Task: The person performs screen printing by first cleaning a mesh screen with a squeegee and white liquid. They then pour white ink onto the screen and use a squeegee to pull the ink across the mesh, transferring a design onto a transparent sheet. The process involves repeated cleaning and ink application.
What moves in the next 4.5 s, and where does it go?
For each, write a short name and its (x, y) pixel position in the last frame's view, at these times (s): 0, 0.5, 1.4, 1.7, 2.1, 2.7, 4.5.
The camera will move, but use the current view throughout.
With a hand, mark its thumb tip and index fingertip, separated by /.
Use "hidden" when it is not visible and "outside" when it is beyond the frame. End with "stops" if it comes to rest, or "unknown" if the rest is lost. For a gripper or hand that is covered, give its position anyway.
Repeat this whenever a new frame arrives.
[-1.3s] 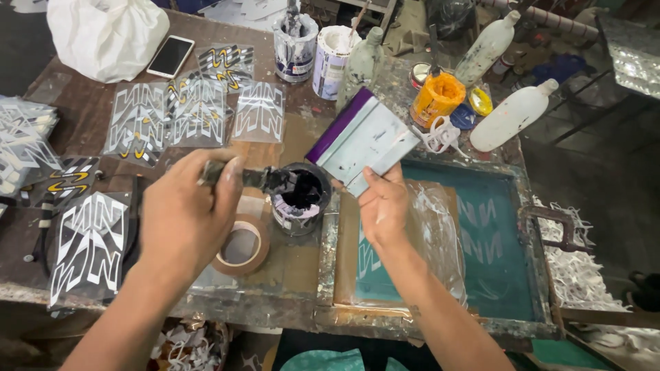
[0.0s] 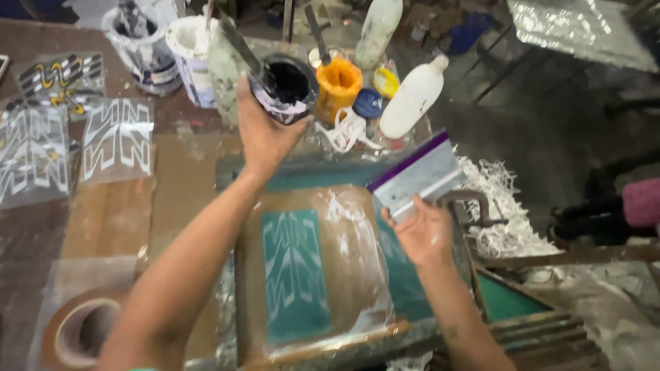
metal squeegee with purple blade: (417, 177) (411, 166) (345, 214) (292, 214) (286, 191) stops
black-stained ink spatula: (244, 53) (254, 54) (254, 64) (254, 64) (254, 64) hidden hidden
left hand: (308, 117)/(243, 75) (312, 99)/(255, 82) outside outside outside/(158, 364) outside/(88, 357) unknown
right hand: (418, 199)/(414, 186) (416, 194)/(411, 180) (370, 204)/(369, 173) (326, 196)/(325, 179) (309, 178)/(309, 170) (360, 131)/(368, 130) outside

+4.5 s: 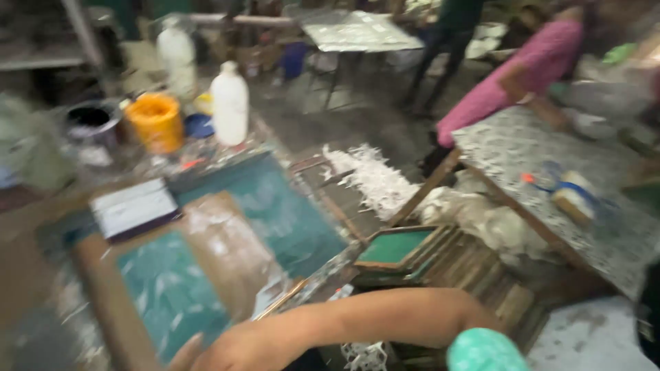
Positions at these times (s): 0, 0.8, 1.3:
bunch of white cloth strips: hidden outside (190, 345)
right hand: outside outside (198, 316)/(188, 329)

